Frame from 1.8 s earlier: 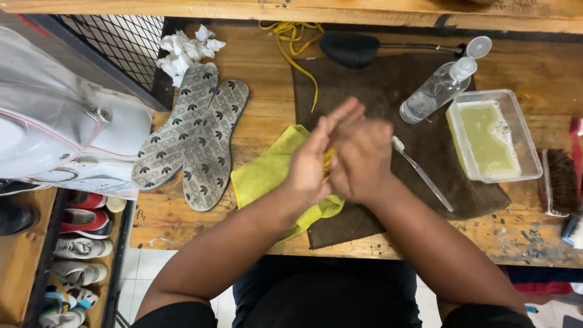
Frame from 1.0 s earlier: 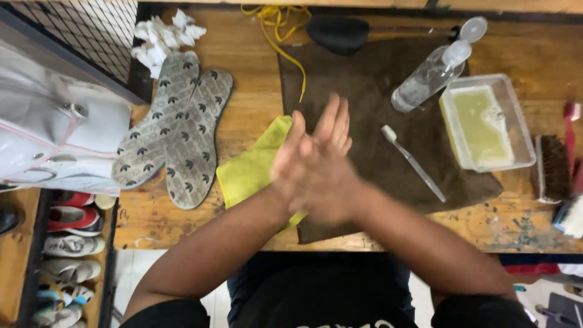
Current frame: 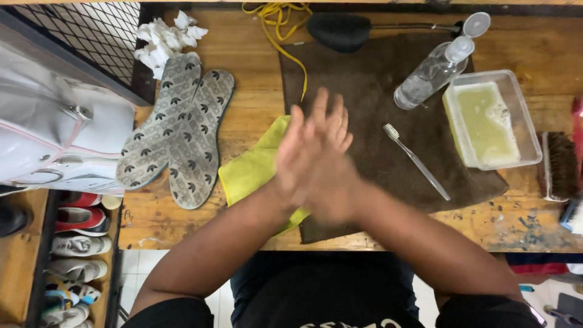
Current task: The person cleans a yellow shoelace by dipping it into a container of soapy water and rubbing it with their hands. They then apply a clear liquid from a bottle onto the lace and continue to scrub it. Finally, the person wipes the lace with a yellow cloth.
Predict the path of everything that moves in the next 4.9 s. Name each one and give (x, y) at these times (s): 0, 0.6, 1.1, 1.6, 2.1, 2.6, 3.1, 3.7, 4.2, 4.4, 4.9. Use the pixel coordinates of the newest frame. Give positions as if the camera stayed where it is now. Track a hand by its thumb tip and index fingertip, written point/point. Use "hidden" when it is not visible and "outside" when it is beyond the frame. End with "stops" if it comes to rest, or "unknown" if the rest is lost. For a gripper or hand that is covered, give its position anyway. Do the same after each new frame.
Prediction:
yellow shoelace: (308, 147) (312, 129) (335, 145) hidden hidden hidden hidden hidden (309, 128) (313, 133) (324, 146)
left hand: (298, 108)/(328, 89) (302, 104)/(319, 72) (323, 106)/(361, 116) (301, 105)/(351, 100) (313, 108)/(334, 83) (318, 111)/(343, 91) (298, 103)/(339, 85) (300, 107)/(319, 83) (300, 102)/(330, 81) (313, 108)/(336, 89) (307, 107)/(333, 102)
right hand: (316, 132)/(316, 81) (301, 197)/(276, 181) (339, 132)/(345, 71) (291, 211)/(268, 173) (306, 133)/(318, 79) (313, 126)/(329, 64) (308, 150)/(315, 95) (305, 135)/(311, 92) (302, 201)/(280, 182) (329, 121)/(331, 69) (313, 119)/(334, 63)

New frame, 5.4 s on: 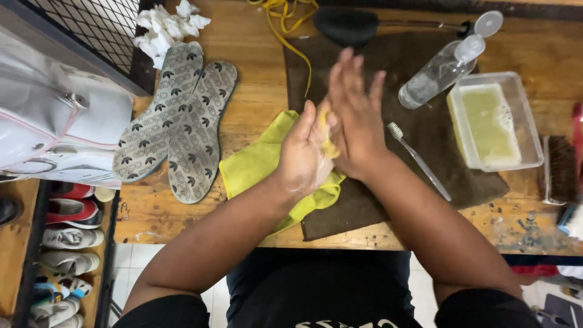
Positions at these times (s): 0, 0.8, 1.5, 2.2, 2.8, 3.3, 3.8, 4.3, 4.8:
yellow shoelace: (328, 138) (329, 107) hidden hidden hidden hidden hidden (349, 108) hidden
left hand: (311, 101)/(347, 87) (313, 100)/(352, 91) (305, 97)/(336, 75) (305, 100)/(332, 75) (315, 104)/(342, 84) (331, 115)/(342, 79) (335, 114)/(366, 95) (328, 91)/(357, 57) (348, 127)/(343, 79)
right hand: (330, 119)/(337, 67) (333, 120)/(340, 62) (305, 196)/(290, 174) (323, 126)/(325, 92) (326, 121)/(328, 79) (336, 93)/(353, 48) (340, 104)/(357, 49) (335, 99)/(343, 65) (317, 94)/(344, 56)

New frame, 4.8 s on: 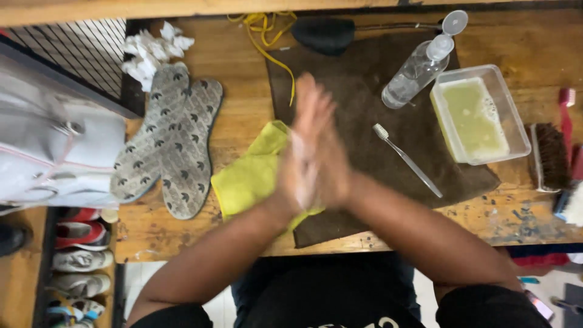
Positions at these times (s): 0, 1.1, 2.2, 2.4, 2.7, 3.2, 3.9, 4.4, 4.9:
yellow shoelace: hidden (299, 142) (320, 147) (319, 146) (318, 144) (314, 141) (331, 155) (330, 151) (320, 140)
left hand: (318, 141)/(315, 96) (282, 108)/(302, 88) (314, 122)/(317, 162) (319, 126)/(318, 166) (312, 120)/(319, 156) (327, 142)/(319, 134) (317, 131)/(327, 146) (311, 123)/(326, 156) (304, 117)/(313, 146)
right hand: (293, 111)/(316, 74) (296, 172)/(306, 133) (326, 157)/(325, 167) (332, 147)/(335, 155) (330, 166)/(326, 161) (320, 148)/(333, 160) (328, 131)/(327, 147) (325, 134)/(325, 140) (317, 155)/(326, 148)

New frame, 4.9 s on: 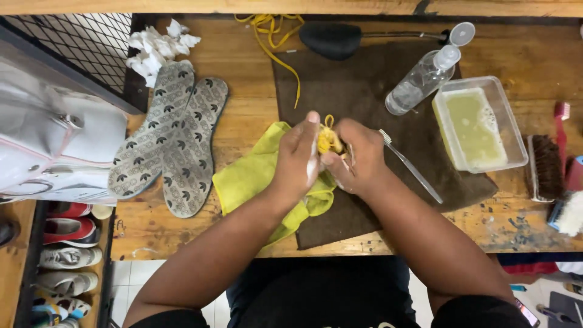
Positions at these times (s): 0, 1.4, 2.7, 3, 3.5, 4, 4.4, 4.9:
yellow shoelace: (328, 139) (331, 137) (330, 126) (321, 140) (328, 135) (325, 153) (326, 157) (318, 159)
left hand: (313, 115)/(320, 144) (322, 122)/(330, 152) (325, 113)/(340, 138) (316, 118)/(326, 146) (323, 120)/(335, 144) (325, 120)/(342, 139) (322, 118)/(337, 142) (317, 115)/(321, 151)
right hand: (326, 154)/(333, 148) (328, 145)/(331, 164) (324, 139)/(333, 160) (322, 152)/(327, 163) (324, 142)/(329, 158) (330, 127)/(337, 146) (328, 141)/(333, 129) (311, 165)/(330, 172)

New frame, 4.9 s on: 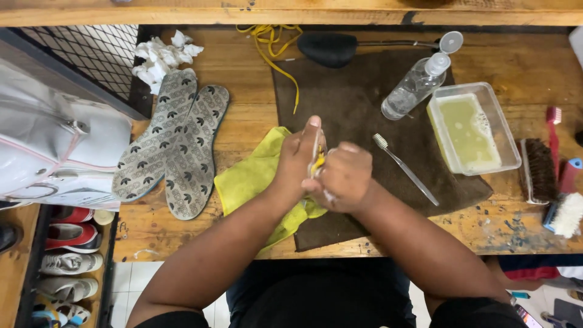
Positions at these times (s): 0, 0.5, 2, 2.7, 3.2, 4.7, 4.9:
yellow shoelace: (318, 162) (322, 158) (329, 160) (328, 158) hidden (334, 156) (330, 155)
left hand: (316, 120)/(321, 154) (317, 125)/(322, 159) (326, 121)/(325, 157) (318, 125)/(323, 160) (316, 123)/(322, 159) (333, 130)/(332, 169) (324, 125)/(325, 161)
right hand: (311, 168)/(330, 175) (330, 155)/(339, 161) (328, 141)/(333, 157) (327, 145)/(338, 160) (321, 158)/(326, 162) (339, 139)/(338, 144) (326, 153)/(332, 163)

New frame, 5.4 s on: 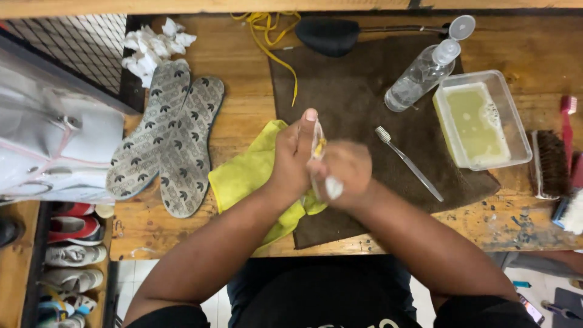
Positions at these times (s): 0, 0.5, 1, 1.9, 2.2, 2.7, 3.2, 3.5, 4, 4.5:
yellow shoelace: (319, 149) (321, 143) (327, 139) (340, 129) (336, 137) (330, 136) (331, 144) (325, 129) (328, 144) (326, 146)
left hand: (317, 120)/(320, 155) (316, 122)/(323, 156) (319, 120)/(328, 156) (317, 116)/(329, 140) (316, 116)/(326, 141) (324, 113)/(328, 150) (321, 116)/(326, 153) (313, 118)/(323, 146) (316, 119)/(331, 145) (315, 118)/(327, 158)
right hand: (316, 157)/(324, 163) (325, 141)/(339, 160) (323, 144)/(330, 147) (324, 132)/(339, 130) (357, 121)/(343, 130) (323, 143)/(330, 148) (328, 148)/(330, 141) (324, 137)/(323, 146) (327, 135)/(330, 148) (327, 144)/(326, 147)

